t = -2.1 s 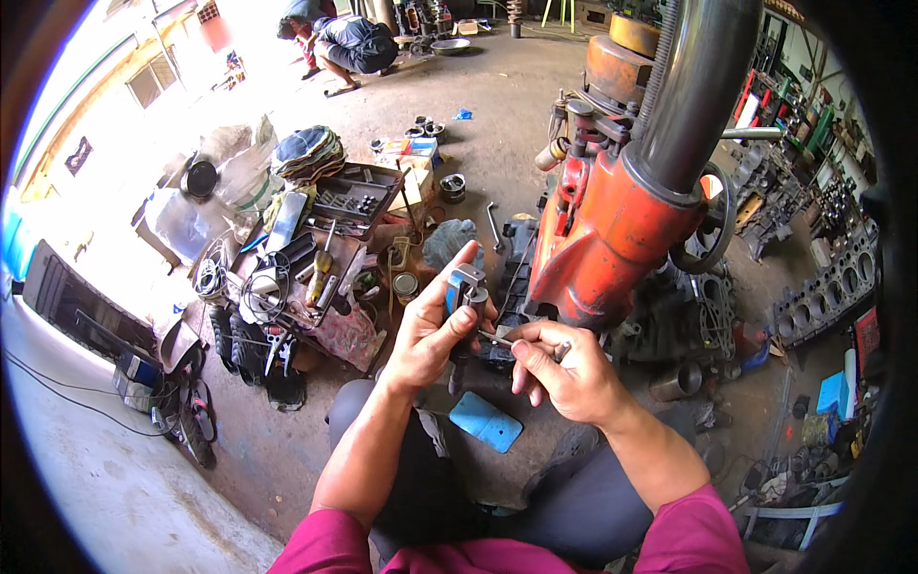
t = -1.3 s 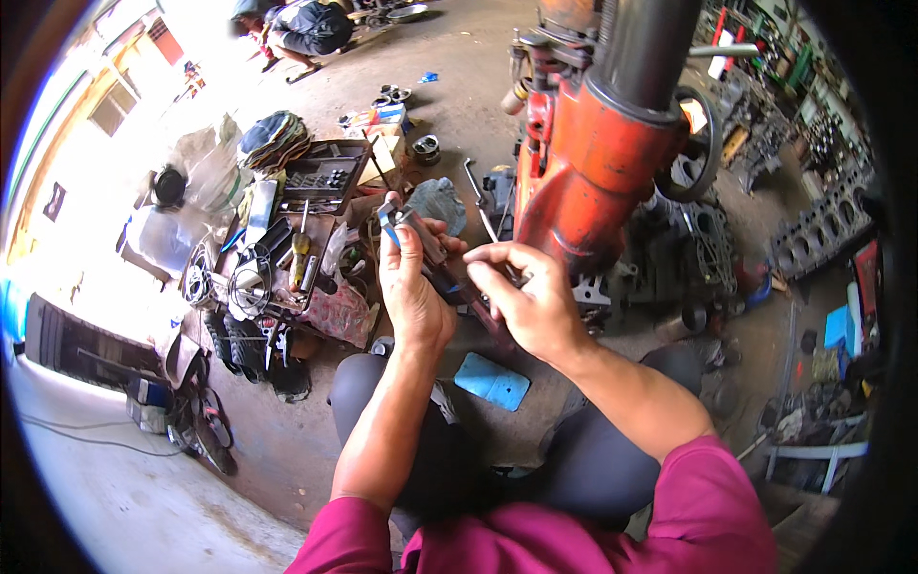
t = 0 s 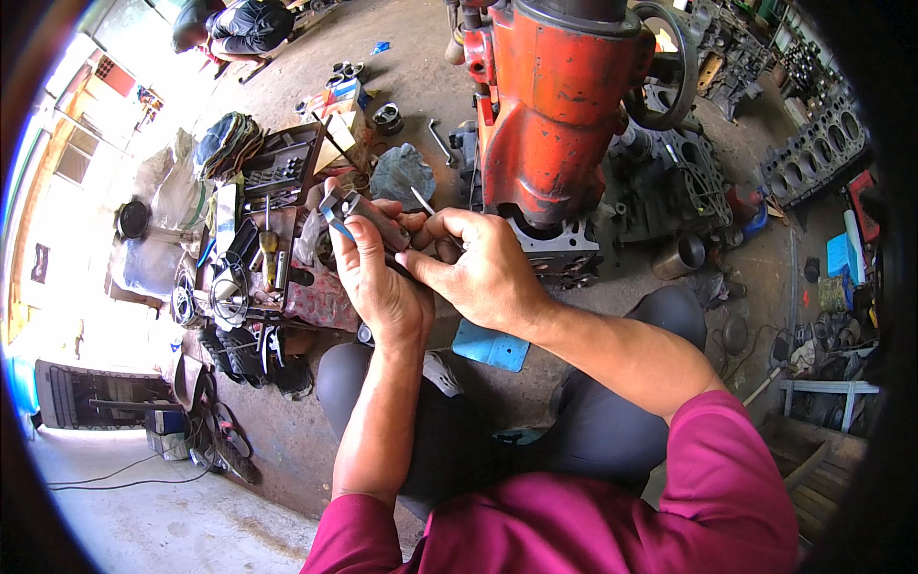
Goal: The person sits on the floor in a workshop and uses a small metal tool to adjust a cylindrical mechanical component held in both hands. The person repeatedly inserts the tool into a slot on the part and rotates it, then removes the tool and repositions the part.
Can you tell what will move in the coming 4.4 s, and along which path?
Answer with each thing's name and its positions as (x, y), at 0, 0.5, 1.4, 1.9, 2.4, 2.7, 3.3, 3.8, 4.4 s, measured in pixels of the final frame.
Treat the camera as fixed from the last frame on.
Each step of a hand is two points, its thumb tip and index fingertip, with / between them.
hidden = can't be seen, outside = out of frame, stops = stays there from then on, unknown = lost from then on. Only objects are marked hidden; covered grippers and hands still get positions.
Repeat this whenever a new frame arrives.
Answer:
cylindrical metal micrometer assembly with blue frame: (389, 250) (388, 248) (381, 268) (398, 300) (341, 276) (338, 279) (338, 285) (340, 282) (363, 264)
small metal hex key: (429, 210) (427, 208) (430, 292) (450, 316) (429, 298) (416, 315) (405, 346) (404, 339) (433, 270)
left hand: (346, 224)/(343, 185) (347, 225)/(348, 188) (395, 294)/(354, 194) (426, 333)/(360, 211) (250, 246)/(276, 182) (248, 242)/(276, 182) (240, 240)/(276, 176) (243, 241)/(279, 177) (317, 238)/(331, 169)
right hand: (405, 257)/(416, 247) (404, 257)/(415, 244) (448, 308)/(441, 293) (460, 317)/(446, 318) (423, 345)/(432, 344) (427, 345)/(431, 353) (441, 321)/(424, 372) (444, 328)/(428, 368) (443, 266)/(430, 273)

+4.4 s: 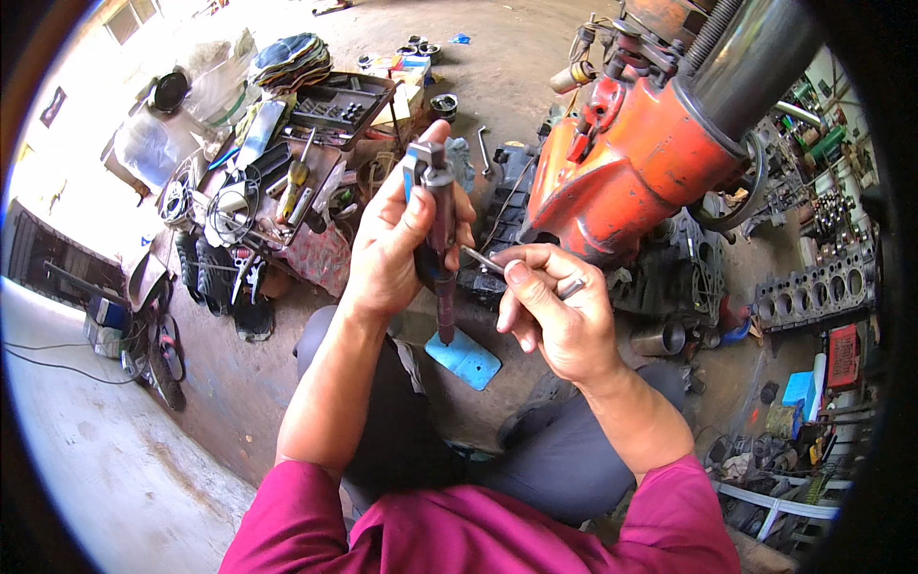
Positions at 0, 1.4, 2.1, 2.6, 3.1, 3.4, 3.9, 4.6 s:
cylindrical metal micrometer assembly with blue frame: (438, 237) (466, 226) (458, 231) (457, 229) (450, 242) (478, 268) (462, 251) (404, 234)
small metal hex key: (501, 270) (530, 219) (510, 214) (509, 213) (489, 267) (501, 310) (508, 303) (470, 291)
left hand: (418, 190)/(435, 131) (441, 183)/(434, 149) (440, 191)/(430, 153) (432, 190)/(432, 157) (421, 199)/(429, 139) (498, 309)/(469, 175) (465, 268)/(452, 156) (319, 162)/(368, 114)
right hand: (514, 270)/(493, 271) (483, 257)/(489, 240) (471, 252)/(481, 248) (471, 258)/(479, 251) (496, 282)/(483, 266) (508, 328)/(505, 300) (521, 311)/(501, 293) (460, 325)/(460, 336)

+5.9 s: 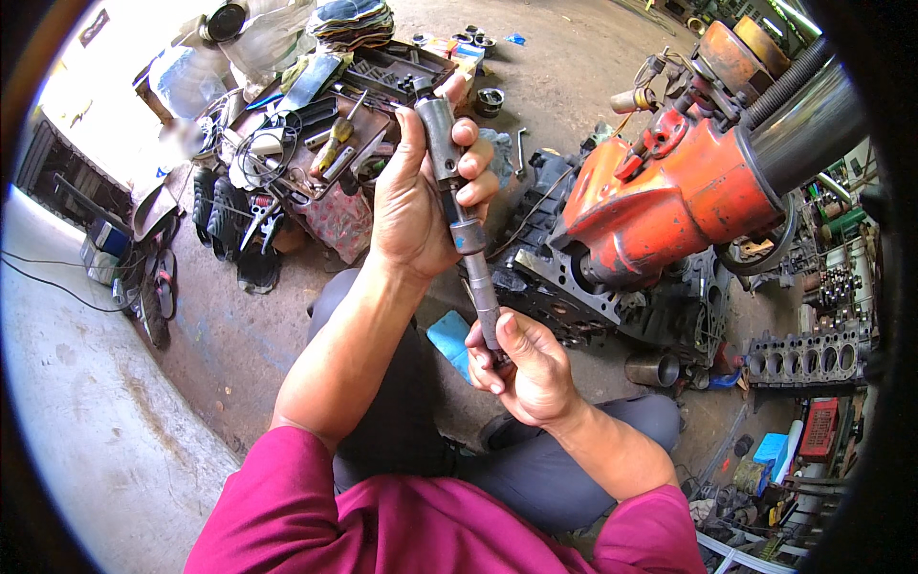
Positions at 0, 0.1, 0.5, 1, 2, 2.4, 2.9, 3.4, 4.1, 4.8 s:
cylindrical metal micrometer assembly with blue frame: (462, 224) (461, 221) (504, 222) (532, 221) (505, 215) (507, 216) (506, 216) (510, 214) (520, 228) (539, 271)
small metal hex key: (472, 298) (487, 292) (547, 265) (549, 284) (553, 212) (553, 214) (553, 211) (555, 212) (538, 269) (544, 324)
left hand: (388, 110)/(460, 80) (387, 110)/(455, 78) (510, 178)/(517, 120) (563, 237)/(542, 158) (505, 172)/(492, 135) (500, 171)/(492, 136) (494, 170)/(494, 138) (494, 169)/(490, 137) (521, 197)/(529, 131) (543, 336)/(554, 201)
right hand: (512, 320)/(475, 344) (511, 310)/(479, 331) (554, 277)/(542, 264) (545, 291)/(552, 282) (511, 239)/(524, 231) (512, 240)/(527, 236) (512, 239)/(524, 236) (512, 242)/(527, 235) (542, 283)/(525, 274) (538, 331)/(531, 316)

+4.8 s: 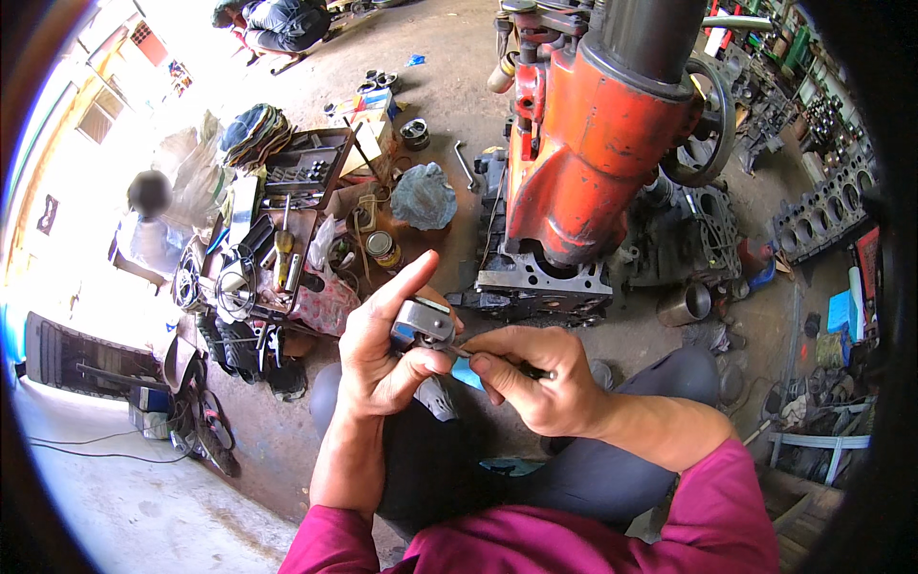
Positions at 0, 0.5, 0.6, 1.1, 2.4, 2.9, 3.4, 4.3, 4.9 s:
cylindrical metal micrometer assembly with blue frame: (426, 327) (420, 328) (424, 328) (405, 311) (369, 283) (372, 286) (365, 282) (373, 292) (371, 296)
small metal hex key: (479, 359) (472, 355) (470, 355) (461, 345) (452, 313) (448, 321) (449, 321) (419, 365) (417, 366)
left hand: (451, 386)/(421, 249) (447, 372)/(410, 241) (450, 372)/(411, 240) (417, 343)/(397, 226) (285, 240)/(312, 184) (283, 240)/(310, 181) (275, 242)/(304, 179) (278, 233)/(322, 170) (275, 236)/(318, 171)
right hand: (476, 367)/(464, 356) (472, 365)/(460, 361) (470, 363)/(458, 355) (478, 338)/(458, 342) (437, 352)/(448, 359) (436, 362)/(450, 367) (434, 360)/(449, 360) (469, 329)/(443, 391) (466, 336)/(443, 398)

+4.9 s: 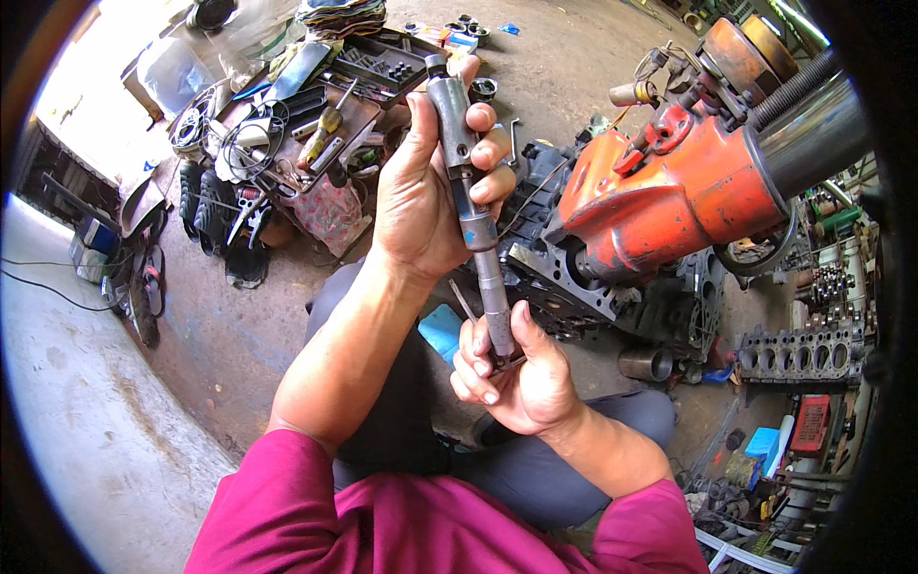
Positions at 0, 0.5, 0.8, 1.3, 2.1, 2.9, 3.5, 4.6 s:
cylindrical metal micrometer assembly with blue frame: (472, 214) (469, 213) (467, 185) (533, 203) (522, 214) (511, 208) (511, 208) (525, 268)
small metal hex key: (468, 309) (469, 300) (545, 268) (550, 269) (581, 233) (563, 202) (564, 202) (526, 315)
left hand: (400, 95)/(478, 66) (393, 98)/(466, 64) (438, 116)/(464, 71) (552, 225)/(542, 136) (518, 162)/(499, 116) (503, 165)/(491, 119) (499, 165)/(491, 119) (535, 312)/(532, 173)
right hand: (531, 299)/(483, 352) (528, 312)/(475, 343) (553, 268)/(542, 248) (558, 278)/(542, 282) (552, 233)/(550, 221) (514, 238)/(528, 236) (516, 239)/(532, 235) (522, 330)/(531, 301)

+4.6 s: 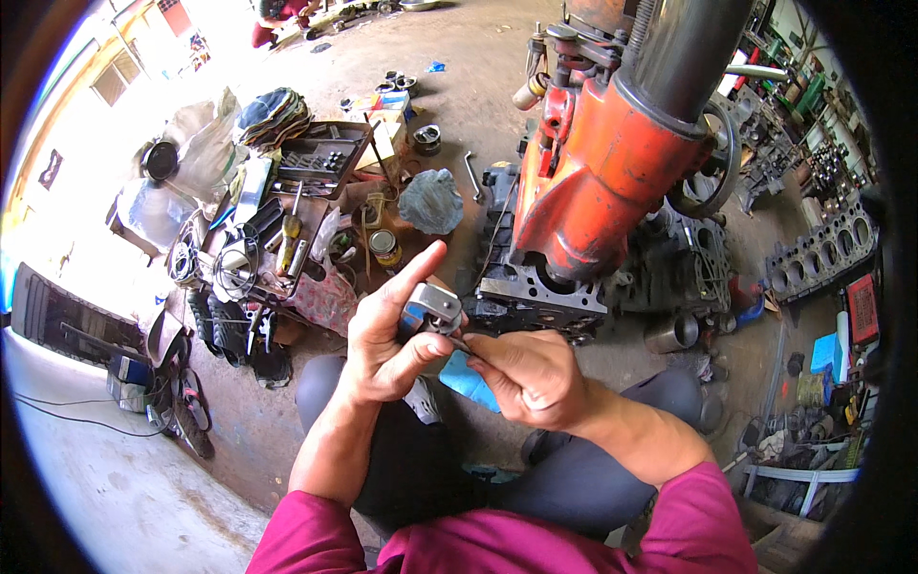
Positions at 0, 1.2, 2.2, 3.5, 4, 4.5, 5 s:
cylindrical metal micrometer assembly with blue frame: (436, 316) (380, 282) (384, 279) (383, 272) (388, 271) (387, 280) (387, 286)
small metal hex key: (469, 350) (464, 314) hidden (458, 312) (456, 310) (441, 327) (424, 345)
left hand: (452, 351)/(422, 231) (302, 228)/(334, 178) (307, 222)/(339, 177) (300, 224)/(330, 177) (307, 219)/(336, 174) (304, 218)/(345, 168) (301, 218)/(345, 165)
right hand: (474, 364)/(466, 338) (440, 363)/(453, 362) (456, 349)/(446, 370) (450, 348)/(457, 357) (446, 346)/(455, 352) (461, 342)/(447, 372) (465, 343)/(446, 379)

